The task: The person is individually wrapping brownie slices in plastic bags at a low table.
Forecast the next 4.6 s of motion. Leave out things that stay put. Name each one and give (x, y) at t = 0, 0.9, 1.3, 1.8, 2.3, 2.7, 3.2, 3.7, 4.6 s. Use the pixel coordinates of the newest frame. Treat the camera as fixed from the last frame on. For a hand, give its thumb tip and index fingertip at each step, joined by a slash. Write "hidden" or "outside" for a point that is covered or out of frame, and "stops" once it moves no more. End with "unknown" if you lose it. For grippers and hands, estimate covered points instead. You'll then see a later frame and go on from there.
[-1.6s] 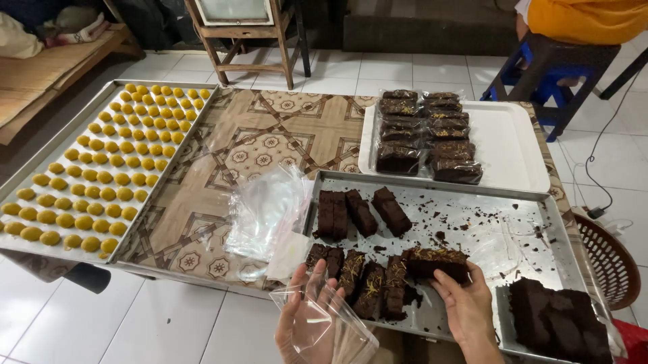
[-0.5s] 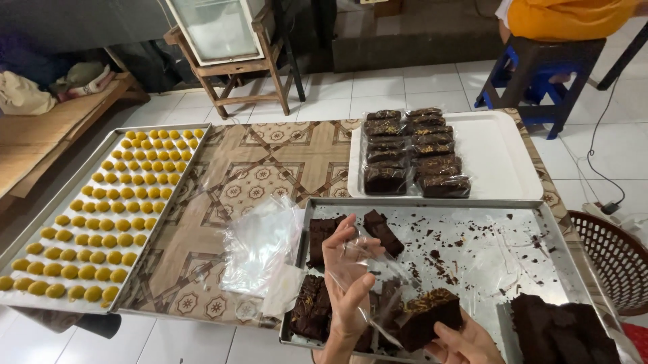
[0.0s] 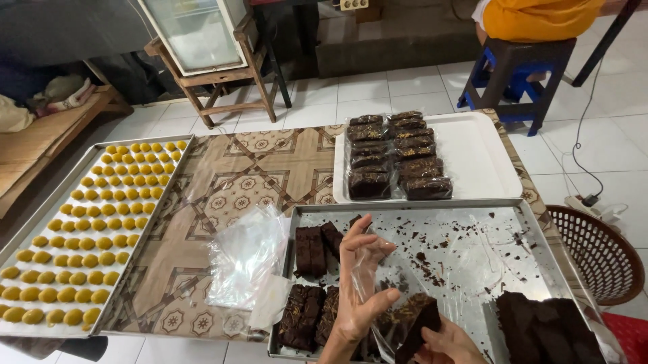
brownie slice with golden topping: (410, 326) (408, 317) (411, 317) (410, 317) (409, 315) (418, 305) (412, 298) (424, 302) (429, 295)
clear plastic bag: (377, 298) (406, 295) (410, 297) (407, 299) (409, 298) (411, 297) (393, 280) (408, 283) (418, 264)
left hand: (399, 293)/(378, 239) (394, 273)/(386, 242) (386, 269)/(384, 241) (385, 270)/(385, 240) (390, 265)/(385, 238) (395, 286)/(395, 241) (385, 291)/(395, 263) (395, 284)/(383, 259) (438, 322)/(412, 266)
right hand: (427, 331)/(412, 315) (424, 324)/(417, 296) (423, 327)/(418, 298) (417, 331)/(413, 286) (419, 328)/(419, 282) (423, 316)/(430, 271) (427, 315)/(430, 275) (431, 324)/(439, 272) (460, 322)/(462, 284)

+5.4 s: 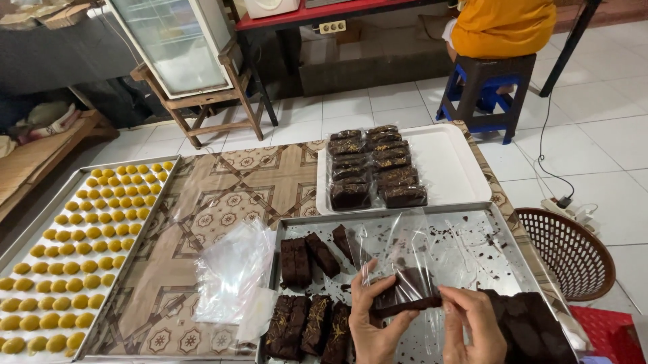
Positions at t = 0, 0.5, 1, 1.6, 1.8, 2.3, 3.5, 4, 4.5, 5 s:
brownie slice with golden topping: (404, 292) (404, 283) (415, 277) (418, 269) (421, 267) (418, 263) (416, 270) (417, 274) (420, 275) (421, 279)
clear plastic bag: (398, 267) (399, 265) (408, 259) (419, 255) (421, 258) (418, 260) (416, 271) (417, 277) stops
left hand: (419, 317)/(397, 281) (409, 307)/(385, 264) (407, 308)/(403, 268) (405, 289)/(389, 265) (402, 289)/(386, 269) (395, 279)/(389, 283) (389, 270)/(383, 279) stops
right hand: (444, 307)/(442, 292) (434, 307)/(436, 276) (426, 302)/(440, 268) (433, 295)/(449, 269) (438, 294)/(451, 270) (450, 282)/(451, 261) (447, 274)/(444, 263) (451, 278)/(444, 266) (453, 276)/(449, 265) (455, 277)/(451, 267)

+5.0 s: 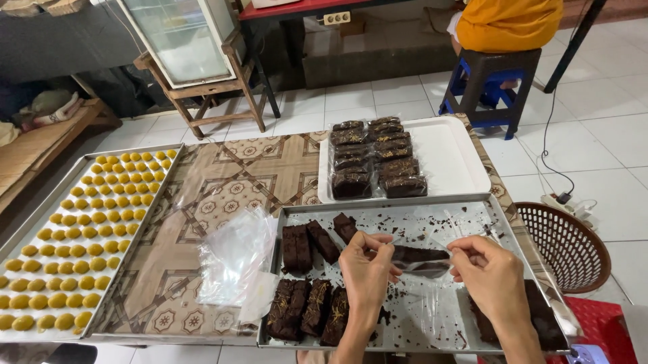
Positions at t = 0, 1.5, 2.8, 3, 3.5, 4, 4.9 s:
brownie slice with golden topping: (420, 261) (406, 269) (414, 272) (415, 281) (409, 287) (410, 294) (393, 292)
clear plastic bag: (420, 260) (407, 267) (414, 266) (415, 273) (408, 276) (409, 283) (391, 284)
left hand: (390, 251)/(385, 256) (385, 237)/(372, 213) (391, 256)/(389, 262) (387, 255)/(390, 258) (373, 246)/(379, 251) (370, 258)/(376, 250) (388, 272)/(390, 259)
right hand: (453, 259)/(449, 250) (429, 258)/(421, 255) (455, 237)/(442, 234) (457, 241)/(442, 240) (431, 255)/(422, 250) (439, 252)/(421, 251) (397, 271)/(391, 251)

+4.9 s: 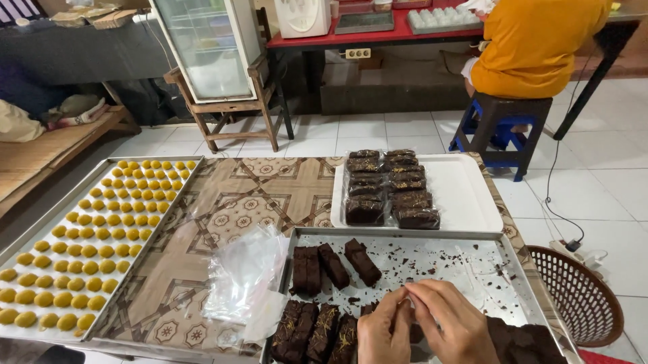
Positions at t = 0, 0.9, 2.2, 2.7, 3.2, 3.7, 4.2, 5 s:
brownie slice with golden topping: (410, 329) (397, 325) (410, 288) (421, 311) (417, 318) (420, 324) (428, 318) (437, 316)
clear plastic bag: (409, 320) (405, 317) (427, 268) (421, 294) (417, 301) (423, 309) (432, 306) (437, 307)
left hand: (406, 306)/(408, 293) (380, 307)/(382, 287) (451, 296)/(443, 257) (390, 283)/(397, 279) (392, 287)/(386, 292) (396, 288)/(401, 290) (437, 300)/(430, 300) (414, 299)/(413, 294)
right hand: (415, 307)/(411, 286) (495, 252)/(489, 248) (423, 308)/(435, 272) (433, 329)/(433, 287) (447, 310)/(427, 286) (457, 298)/(437, 291) (459, 297)/(440, 290) (471, 293)/(465, 290)

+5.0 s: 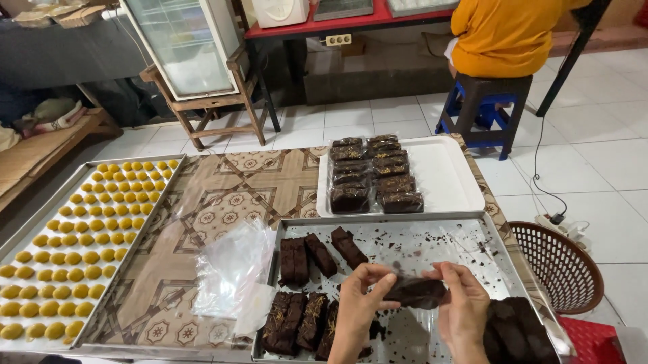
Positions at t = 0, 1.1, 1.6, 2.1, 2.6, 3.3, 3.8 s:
brownie slice with golden topping: (414, 292) (410, 283) (423, 293) (423, 305) (429, 349) outside outside
clear plastic bag: (414, 284) (410, 280) (423, 284) (423, 300) (429, 354) outside outside
left hand: (391, 278)/(391, 273) (384, 264)/(388, 273) (401, 278)/(401, 273) (395, 297)/(392, 300) outside outside outside
right hand: (447, 269)/(441, 266) (445, 282)/(444, 277) (456, 269)/(454, 261) (465, 284)/(452, 280) outside/(473, 362) outside/(466, 362) outside/(462, 363)

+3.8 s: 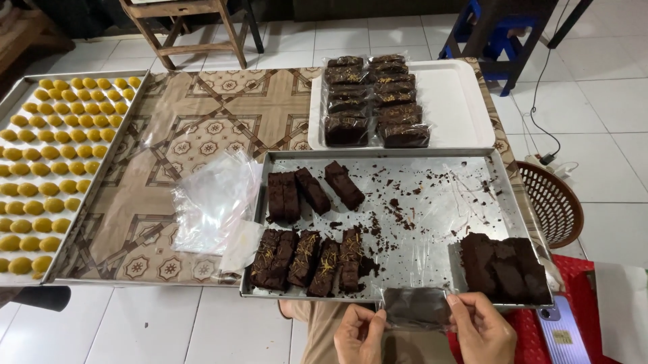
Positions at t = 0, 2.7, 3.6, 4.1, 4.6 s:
brownie slice with golden topping: (416, 306) (455, 130) (455, 141) stops
clear plastic bag: (416, 309) (455, 131) (454, 140) stops
right hand: (450, 304)/(450, 302) (464, 142)/(458, 126) (475, 138)/(479, 107) (426, 212)/(424, 188) (430, 240)/(425, 225)

